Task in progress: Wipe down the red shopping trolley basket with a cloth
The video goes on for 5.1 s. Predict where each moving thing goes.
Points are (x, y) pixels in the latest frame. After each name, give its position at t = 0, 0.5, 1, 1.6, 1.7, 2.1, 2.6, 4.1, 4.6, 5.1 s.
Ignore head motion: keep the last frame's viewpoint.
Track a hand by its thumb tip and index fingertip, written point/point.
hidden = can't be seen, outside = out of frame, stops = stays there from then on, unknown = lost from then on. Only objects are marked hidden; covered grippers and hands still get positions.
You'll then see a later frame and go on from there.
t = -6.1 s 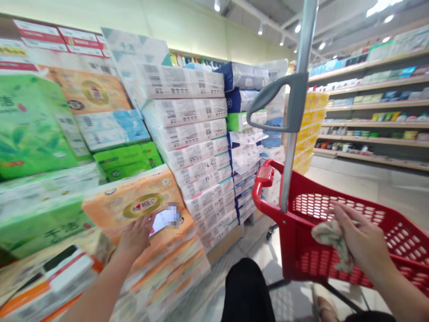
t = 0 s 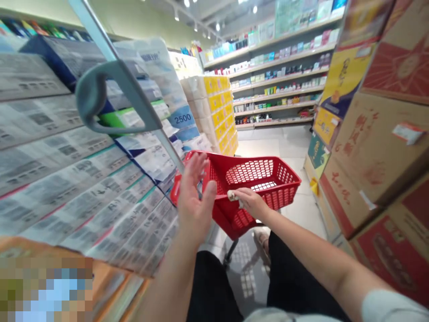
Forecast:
off-white cleaning cloth: (233, 197) (233, 195) (228, 195) (230, 184) (233, 180) (248, 170) (249, 161) (254, 161) (263, 160) (262, 161)
red shopping trolley: (238, 188) (238, 189) (241, 186) (239, 177) (242, 174) (250, 166) (251, 155) (247, 152) stops
right hand: (239, 196)/(230, 191) (242, 198)/(233, 193) (239, 199)/(227, 191) (240, 189)/(230, 181) (243, 185)/(233, 178) (257, 174)/(248, 167) (255, 165)/(249, 158) (263, 167)/(257, 160) (267, 166)/(261, 160) (266, 167)/(261, 162)

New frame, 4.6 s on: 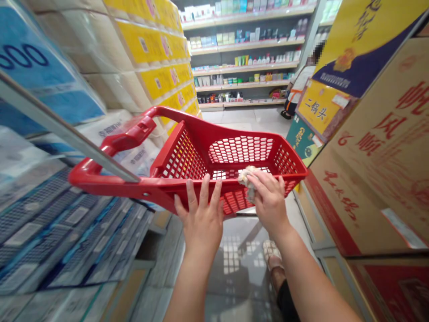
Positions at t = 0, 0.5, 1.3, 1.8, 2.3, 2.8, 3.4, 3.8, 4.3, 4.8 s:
off-white cleaning cloth: (247, 179) (247, 182) (235, 200) (233, 201) (234, 203) (227, 212) (223, 210) (217, 215) (217, 207) (215, 212)
red shopping trolley: (218, 165) (213, 168) (217, 166) (214, 170) (202, 179) (209, 178) (216, 171) stops
left hand: (221, 203)/(220, 181) (220, 207)/(221, 184) (219, 206)/(220, 183) (212, 204)/(212, 181) (211, 208)/(212, 185) (204, 208)/(210, 189) (199, 207)/(205, 185) (204, 209)/(208, 186) stops
right hand: (255, 190)/(245, 178) (256, 195)/(245, 185) (242, 206)/(231, 196) (242, 206)/(233, 197) (241, 207)/(235, 194) (239, 211)/(228, 200) (231, 213)/(223, 207) (221, 216)/(216, 210) (222, 213)/(216, 207) (226, 214)/(218, 208)

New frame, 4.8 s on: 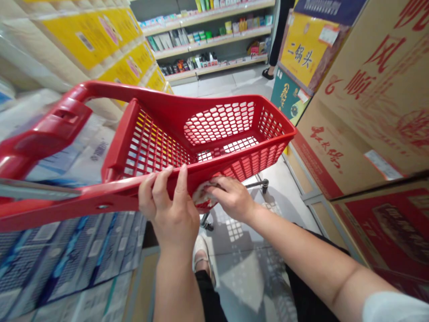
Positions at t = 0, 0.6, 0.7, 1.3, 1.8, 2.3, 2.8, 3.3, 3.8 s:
off-white cleaning cloth: (203, 192) (211, 187) (211, 186) (208, 187) (216, 175) (214, 180) (213, 177) (213, 176) (223, 175)
left hand: (190, 194)/(188, 168) (192, 192)/(188, 167) (192, 192)/(189, 167) (193, 191)/(186, 166) (195, 189)/(186, 162) (196, 189)/(187, 161) (202, 185)/(190, 159) (199, 186)/(195, 161) (200, 187)/(196, 162)
right hand: (216, 191)/(206, 187) (220, 186)/(212, 184) (221, 185)/(212, 184) (219, 185)/(212, 182) (227, 177)/(217, 173) (226, 178)/(216, 176) (223, 177)/(213, 172) (226, 177)/(215, 173) (219, 187)/(207, 183)

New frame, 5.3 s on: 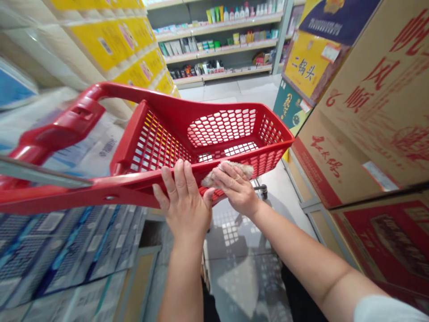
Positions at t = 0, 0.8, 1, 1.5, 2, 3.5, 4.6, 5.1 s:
off-white cleaning cloth: (228, 174) (231, 178) (231, 176) (224, 176) (219, 173) (221, 192) (224, 187) (222, 173)
red shopping trolley: (199, 148) (198, 149) (197, 149) (198, 149) (198, 150) (192, 154) (193, 150) (195, 149)
left hand: (216, 190)/(186, 163) (214, 188)/(187, 164) (213, 188)/(186, 164) (214, 187)/(196, 164) (213, 188)/(193, 166) (196, 189)/(188, 173) (198, 187)/(202, 163) (199, 189)/(202, 164)
right hand: (221, 188)/(210, 183) (220, 193)/(210, 190) (219, 193)/(210, 189) (222, 192)/(210, 187) (228, 178)/(218, 169) (219, 206)/(207, 204) (221, 195)/(212, 192) (222, 191)/(214, 186)

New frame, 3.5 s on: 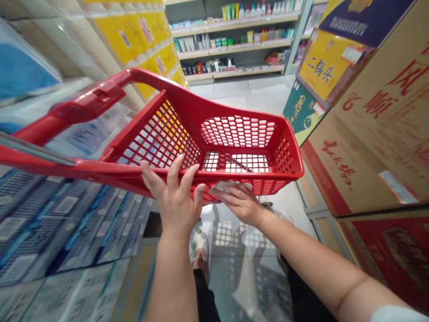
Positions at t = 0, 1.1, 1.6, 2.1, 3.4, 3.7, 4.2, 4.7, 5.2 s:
off-white cleaning cloth: (229, 189) (232, 184) (231, 170) (231, 176) (241, 172) (249, 169) (240, 175) (247, 171) (244, 173)
red shopping trolley: (204, 148) (205, 144) (207, 143) (204, 145) (210, 141) (210, 142) (207, 145) stops
left hand: (207, 183)/(199, 166) (207, 182)/(213, 158) (208, 183)/(213, 159) (211, 183)/(216, 158) (221, 181)/(224, 156) (222, 182)/(225, 156) (221, 183)/(221, 159) unknown
right hand: (226, 202)/(215, 199) (229, 192)/(220, 188) (230, 187)/(223, 182) (227, 189)/(219, 185) (243, 184)/(236, 181) (252, 178)/(242, 178) (244, 183)/(236, 181) (251, 180)/(242, 179) (245, 182)/(238, 179)

